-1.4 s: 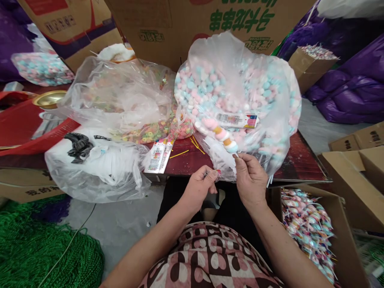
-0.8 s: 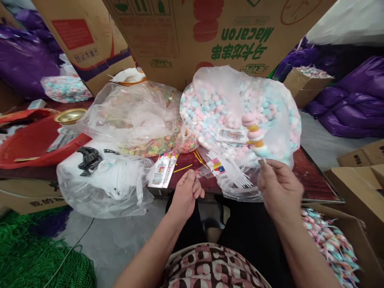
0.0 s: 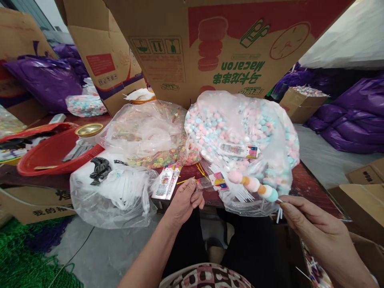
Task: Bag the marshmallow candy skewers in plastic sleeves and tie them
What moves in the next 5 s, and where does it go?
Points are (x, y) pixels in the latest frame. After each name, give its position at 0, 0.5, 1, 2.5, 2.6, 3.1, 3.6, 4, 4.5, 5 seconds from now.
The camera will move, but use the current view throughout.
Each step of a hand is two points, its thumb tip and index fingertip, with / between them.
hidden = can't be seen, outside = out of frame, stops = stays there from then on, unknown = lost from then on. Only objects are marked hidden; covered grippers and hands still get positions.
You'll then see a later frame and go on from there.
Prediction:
pink, white and blue marshmallow skewer: (253, 185) (252, 189) (251, 189) (257, 192) (259, 193) (244, 203) (227, 188) (219, 185) (212, 181) (218, 175)
clear printed plastic sleeve: (211, 182) (212, 184) (212, 185) (220, 186) (221, 187) (232, 201) (215, 179) (211, 177) (210, 178) (216, 173)
left hand: (196, 178)/(198, 188) (199, 180)/(199, 189) (199, 180)/(200, 187) (205, 186)/(208, 191) (207, 186)/(208, 192) (215, 187)/(217, 192) (215, 172)/(219, 169) (220, 175)/(223, 176) (224, 185)/(227, 181) (235, 198)/(235, 197)
right hand: (280, 206)/(276, 199) (287, 206)/(280, 200) (289, 204)/(282, 198) (292, 212)/(287, 205) (293, 213)/(286, 205) (276, 217)/(270, 212) (251, 211)/(245, 205) (239, 210)/(233, 211) (231, 215)/(225, 216) (233, 209)/(228, 212)

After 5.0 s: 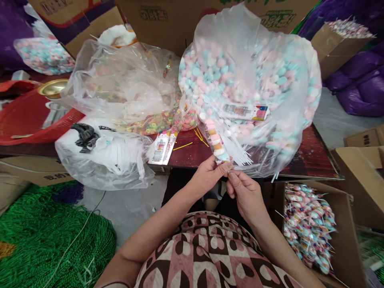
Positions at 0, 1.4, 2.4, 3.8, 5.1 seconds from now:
pink, white and blue marshmallow skewer: (215, 139) (214, 146) (172, 135) (143, 140) (184, 139)
clear printed plastic sleeve: (214, 138) (214, 143) (172, 133) (142, 139) (184, 138)
gold twist tie: (183, 146) (183, 146) (183, 146) (185, 145) (179, 154)
left hand: (232, 163)/(232, 161) (222, 156)/(232, 157) (175, 150)/(182, 157) (149, 147)/(157, 155) unknown
right hand: (229, 173)/(223, 175) (218, 179)/(219, 190) (192, 146)/(188, 143) (190, 146)/(189, 148) (189, 157)/(187, 157)

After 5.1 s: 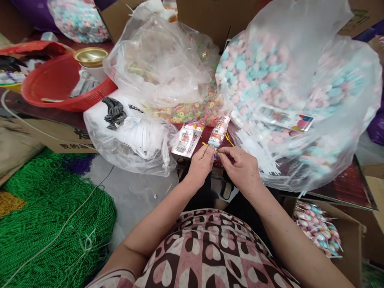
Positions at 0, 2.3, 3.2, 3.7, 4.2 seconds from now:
pink, white and blue marshmallow skewer: (218, 134) (240, 141) (265, 156) (259, 190) (241, 159)
clear printed plastic sleeve: (219, 132) (240, 139) (270, 154) (259, 190) (242, 157)
gold twist tie: (211, 148) (235, 157) hidden hidden (237, 176)
right hand: (220, 153)/(217, 153) (235, 160)/(229, 158) (246, 167)/(251, 175) (240, 172)/(240, 175) (247, 179)/(243, 190)

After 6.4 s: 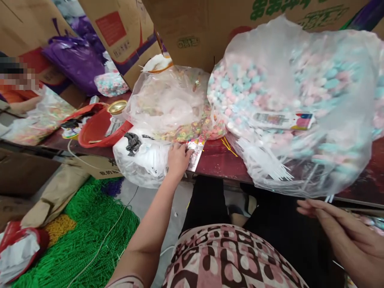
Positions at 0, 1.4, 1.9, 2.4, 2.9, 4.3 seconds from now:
clear printed plastic sleeve: (193, 152) (266, 177) (266, 179) (292, 182) (278, 167) (271, 179)
marshmallow skewer with green and orange jelly: hidden hidden hidden (376, 164) (355, 160) outside
left hand: (191, 149)/(187, 148) (251, 178)/(240, 185) (251, 173)/(246, 179) (274, 172)/(262, 181) (262, 163)/(249, 171) (254, 167)/(245, 177)

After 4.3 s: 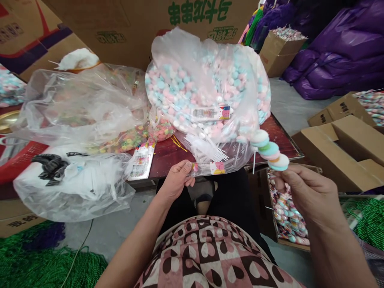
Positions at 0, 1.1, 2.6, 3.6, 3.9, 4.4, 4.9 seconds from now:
clear printed plastic sleeve: (208, 168) (211, 166) (216, 170) (210, 168) (203, 168) (207, 172) (207, 177)
marshmallow skewer with green and orange jelly: (270, 150) (239, 137) (233, 138) (222, 150) (247, 157) (238, 174) (234, 181)
right hand: (278, 171)/(273, 176) (243, 164)/(239, 170) (243, 163)/(238, 170) (236, 170)/(233, 179) (258, 175)/(251, 181) (261, 187)/(257, 186) (258, 190)/(256, 188)

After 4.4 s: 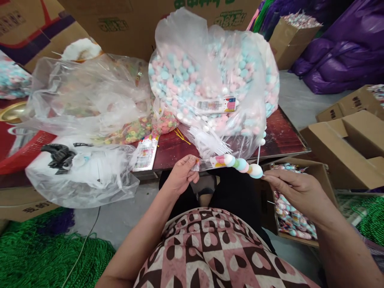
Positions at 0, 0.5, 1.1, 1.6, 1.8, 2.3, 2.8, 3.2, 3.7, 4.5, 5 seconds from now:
clear printed plastic sleeve: (211, 163) (211, 168) (212, 171) (202, 158) (192, 146) (184, 146) (174, 143) (172, 142) (178, 145) (182, 144) (188, 149)
marshmallow skewer with green and orange jelly: (242, 166) (238, 173) (232, 175) (221, 167) (214, 160) (201, 159) (192, 156) (193, 154) (194, 157) (197, 156) (200, 160)
left hand: (197, 156)/(197, 164) (198, 158)/(198, 165) (201, 158)/(201, 166) (178, 140)/(194, 137) (164, 133)/(186, 125) (189, 139)/(189, 135) (172, 136)/(184, 136) (177, 138)/(184, 138) (182, 141)/(191, 142) (183, 140)/(192, 140) (189, 144)/(198, 146)
right hand: (265, 179)/(261, 178) (262, 182)/(259, 180) (255, 178)/(253, 180) (242, 175)/(241, 180) (232, 172)/(228, 177) (217, 175)/(212, 178) (208, 174)/(204, 170) (211, 171)/(208, 167) (210, 169)/(204, 172) (211, 171)/(211, 170) (214, 171)/(210, 178)

